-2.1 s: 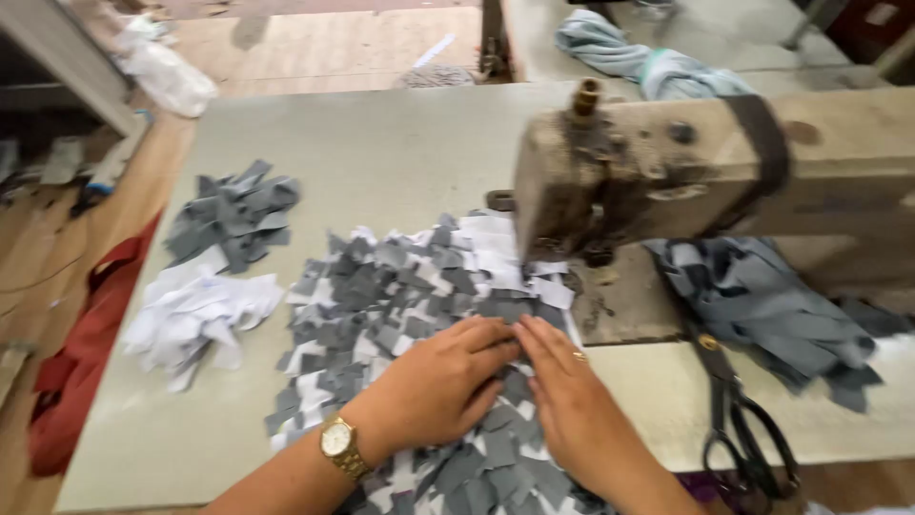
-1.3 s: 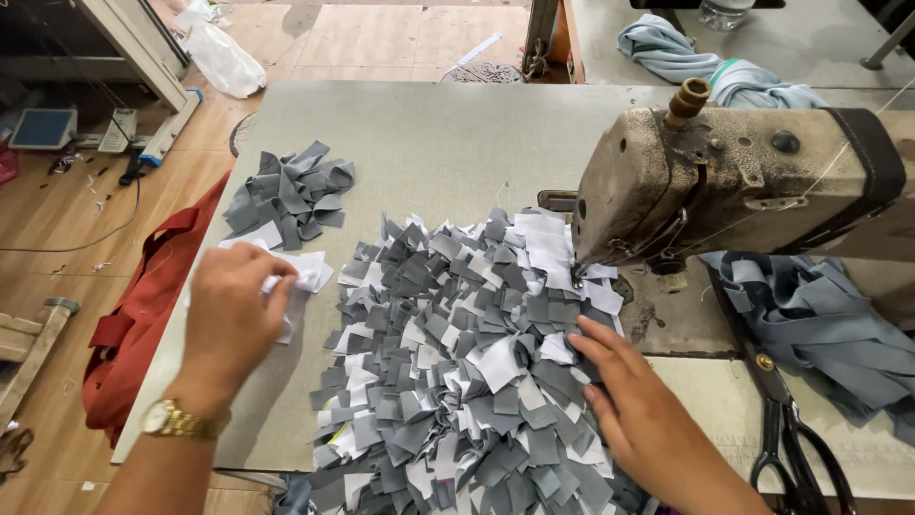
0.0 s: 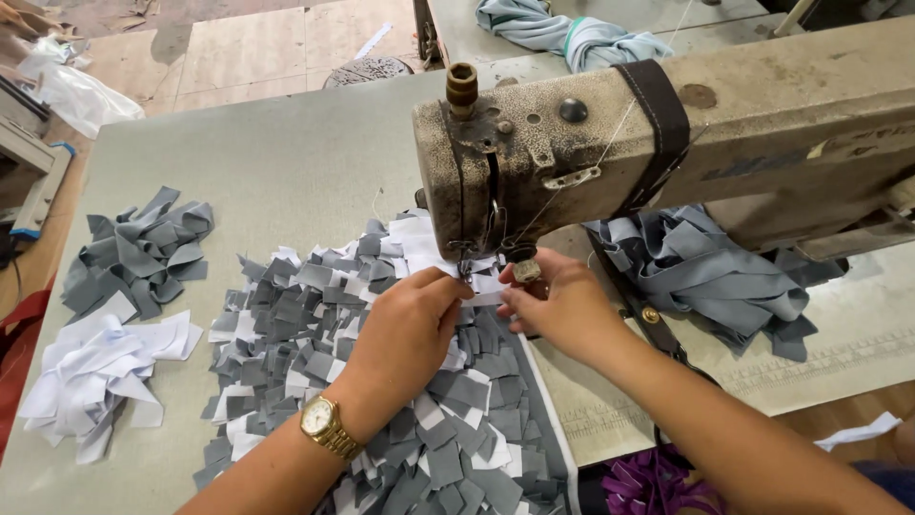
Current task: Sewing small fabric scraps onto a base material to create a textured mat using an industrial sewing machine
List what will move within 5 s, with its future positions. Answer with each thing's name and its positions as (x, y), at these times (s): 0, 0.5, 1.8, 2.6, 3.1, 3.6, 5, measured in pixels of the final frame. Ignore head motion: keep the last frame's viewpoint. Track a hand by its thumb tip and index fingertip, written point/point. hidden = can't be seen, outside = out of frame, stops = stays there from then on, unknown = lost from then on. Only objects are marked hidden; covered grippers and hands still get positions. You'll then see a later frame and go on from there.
white fabric strip: (485, 290) (476, 288) (471, 293) (465, 291) (463, 293) (468, 295) (472, 289)
left hand: (452, 300)/(469, 299) (477, 340)/(471, 333) (426, 337)/(464, 325) (455, 351)/(465, 330) (452, 350)/(456, 341) (456, 350)/(460, 332) (454, 342)/(460, 324)
right hand: (504, 295)/(504, 283) (489, 297)/(515, 327) (500, 369)/(473, 332) (491, 359)/(486, 316) (492, 360)/(484, 292) (489, 360)/(481, 279) (492, 359)/(482, 287)

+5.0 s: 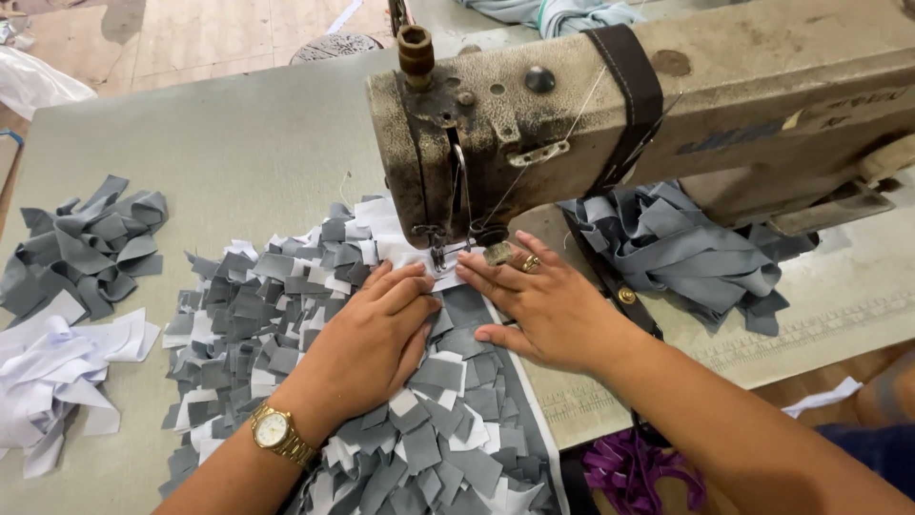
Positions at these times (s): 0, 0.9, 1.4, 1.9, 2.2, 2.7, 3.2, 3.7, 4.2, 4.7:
gray and white shaggy mat: (355, 379) (356, 370) (356, 369) (347, 373) (335, 383) (360, 384) (371, 405) (365, 385) (372, 372) (284, 457)
left hand: (431, 327)/(436, 309) (425, 306)/(431, 289) (423, 305)/(428, 286) (406, 330)/(415, 286) (425, 377)/(413, 302) (316, 509)/(290, 499) outside outside outside outside/(295, 493)
right hand: (471, 343)/(458, 270) (468, 337)/(459, 252) (468, 332)/(464, 251) (469, 354)/(429, 318) (497, 412)/(495, 374) (546, 495)/(547, 449) unknown

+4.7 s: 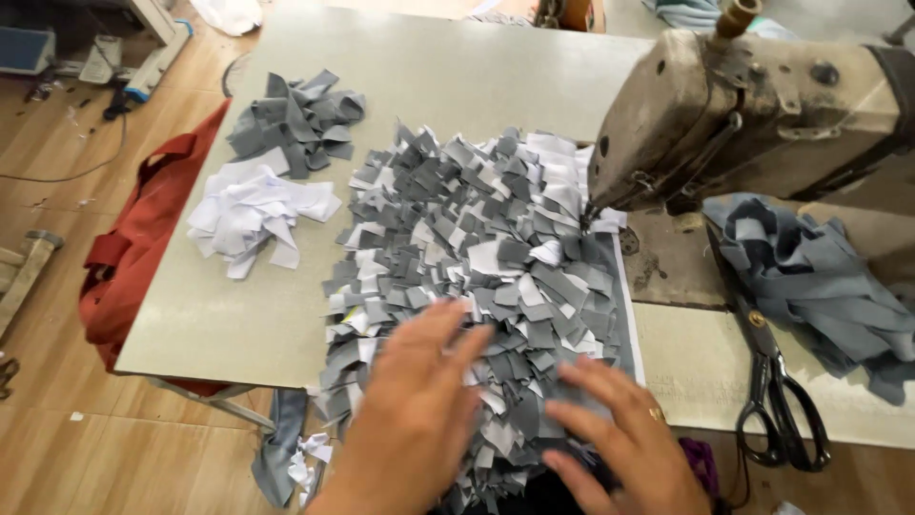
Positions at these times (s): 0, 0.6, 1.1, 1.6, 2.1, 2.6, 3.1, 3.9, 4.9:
gray and white shaggy mat: (479, 308) (474, 293) (479, 292) (479, 292) (475, 284) (475, 283) (467, 285) stops
white fabric strip: hidden (303, 195) (311, 186) (526, 307) (627, 338) (629, 263) (607, 238) (600, 241) (598, 231)
left hand: (480, 392)/(490, 334) (321, 213)/(302, 205) (295, 176)/(294, 177) (529, 286)/(528, 289) (614, 273)/(652, 259) (595, 237)/(597, 228) (590, 224)/(574, 233) (583, 234)/(583, 232) (580, 225)/(581, 213)
right hand: (550, 453)/(553, 410) (523, 409)/(570, 306) (594, 393)/(588, 342) (598, 373)/(599, 289) (653, 356)/(661, 359) (638, 274)/(646, 280) (612, 231)/(607, 227) (616, 238)/(611, 230) (621, 231)/(624, 232)

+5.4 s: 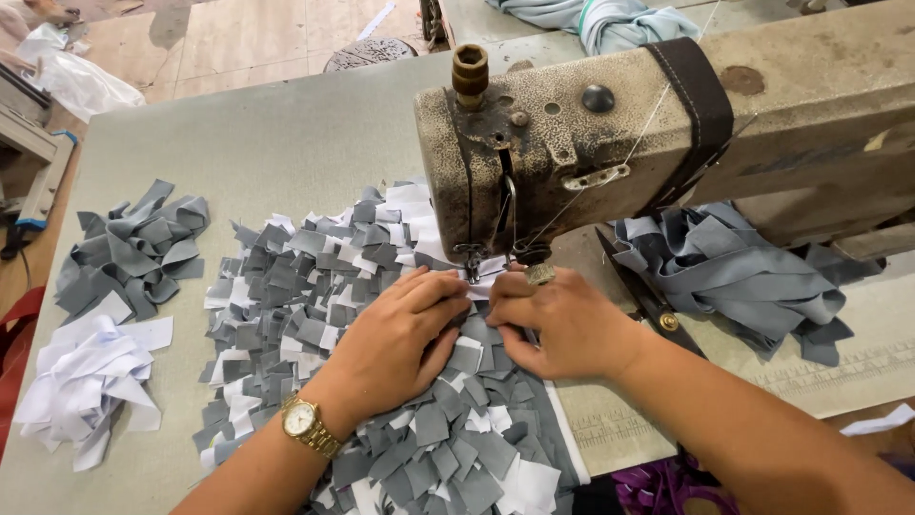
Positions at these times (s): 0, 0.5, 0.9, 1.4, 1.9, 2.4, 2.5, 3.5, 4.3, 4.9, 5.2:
gray and white shaggy mat: (383, 365) (384, 373) (382, 364) (383, 365) (381, 366) (384, 356) (382, 357) (374, 373) (373, 378) stops
white fabric strip: (479, 288) (486, 295) (477, 286) (481, 290) (483, 287) (484, 272) stops
left hand: (455, 331)/(466, 308) (458, 338)/(467, 317) (458, 332)/(476, 301) (459, 327)/(475, 308) (457, 328)/(469, 312) (449, 315)/(463, 298) (447, 315)/(461, 298) (467, 376)/(464, 322) (395, 395)/(439, 338) (426, 394)/(440, 341) (282, 399)/(285, 342)
right hand: (502, 338)/(499, 332) (509, 339)/(513, 336) (517, 334)/(487, 289) (513, 316)/(494, 297) (519, 308)/(507, 300) (514, 303)/(504, 289) (499, 318)/(495, 286) (469, 403)/(456, 400) (429, 415)/(410, 383) (643, 406)/(647, 346) (630, 405)/(634, 365)

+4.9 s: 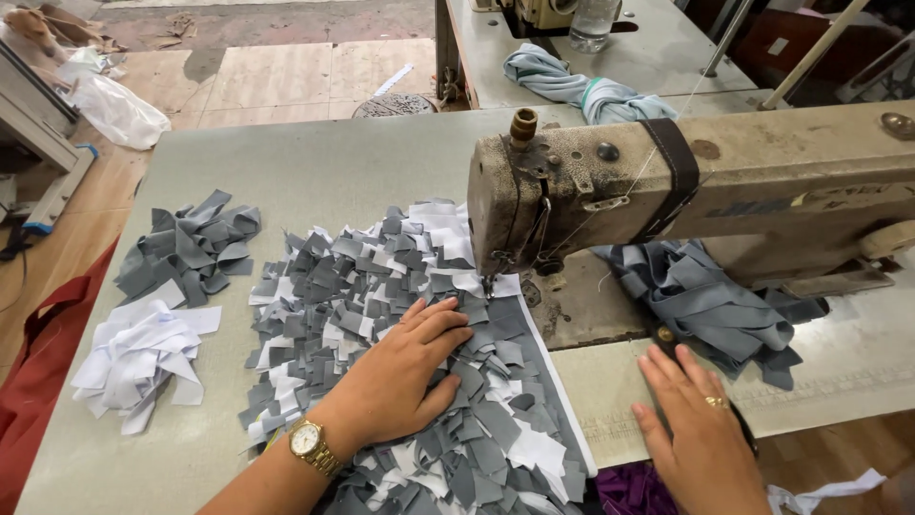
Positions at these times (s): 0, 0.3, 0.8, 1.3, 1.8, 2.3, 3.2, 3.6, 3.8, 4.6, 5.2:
gray and white shaggy mat: (407, 369) (410, 372) (410, 372) (410, 372) (410, 372) (412, 347) (414, 356) (425, 355) (427, 351) (419, 348) (428, 350)
white fabric strip: hidden hidden (197, 323) (185, 306) (524, 393) (521, 329) (508, 348) (505, 314) (521, 348) (509, 341) (507, 342)
left hand: (461, 376)/(472, 335) (337, 373)/(342, 326) (217, 324)/(201, 323) (181, 301)/(190, 304) (493, 364)/(493, 369) (490, 330)/(495, 334) (480, 345)/(473, 341) (484, 311)/(481, 322) (501, 352)/(500, 339) (490, 346)/(492, 331) (483, 342)/(478, 335)
right hand: (636, 408)/(640, 357) (626, 402)/(630, 370) (607, 398)/(608, 375) (608, 397)/(604, 377) (533, 427)/(533, 414) (547, 325)/(529, 308) (536, 346)/(540, 346) (535, 320)/(519, 316) (543, 346)/(544, 354) (533, 350)/(536, 357) (540, 350)/(546, 356)

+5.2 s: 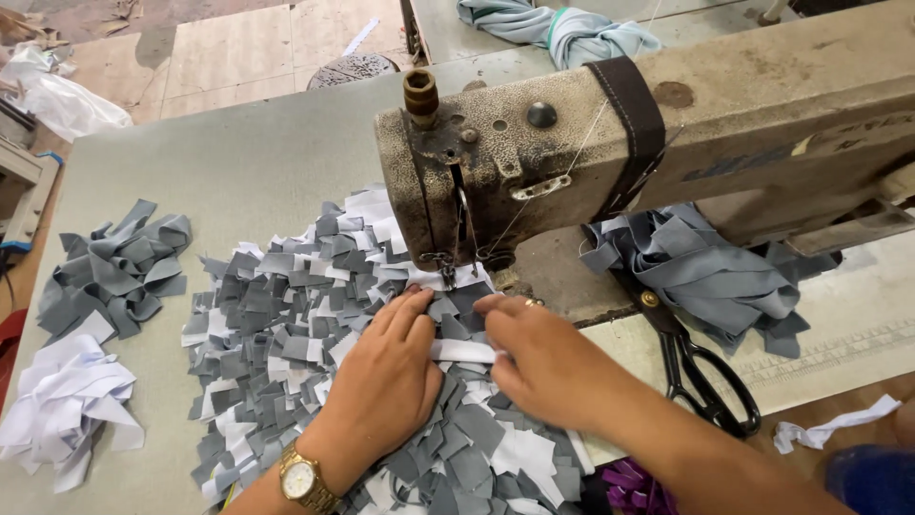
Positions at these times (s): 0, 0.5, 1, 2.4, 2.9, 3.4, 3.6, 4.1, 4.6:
white fabric strip: (462, 352) (448, 293) (461, 289) (451, 302) (451, 299) (451, 298) (451, 297) (449, 288) (441, 286)
left hand: (434, 355)/(429, 346) (412, 307)/(405, 314) (444, 317)/(440, 319) (443, 366)/(438, 333) (443, 362)/(438, 331) (436, 361)/(437, 327) (436, 358)/(437, 325) (426, 345)/(429, 317) (417, 356)/(418, 306)
right hand: (500, 357)/(507, 364) (490, 283)/(507, 289) (467, 294)/(509, 266) (495, 316)/(469, 291) (496, 315)/(468, 288) (497, 307)/(474, 289) (498, 306)/(474, 286) (480, 315)/(474, 284) (473, 325)/(474, 305)

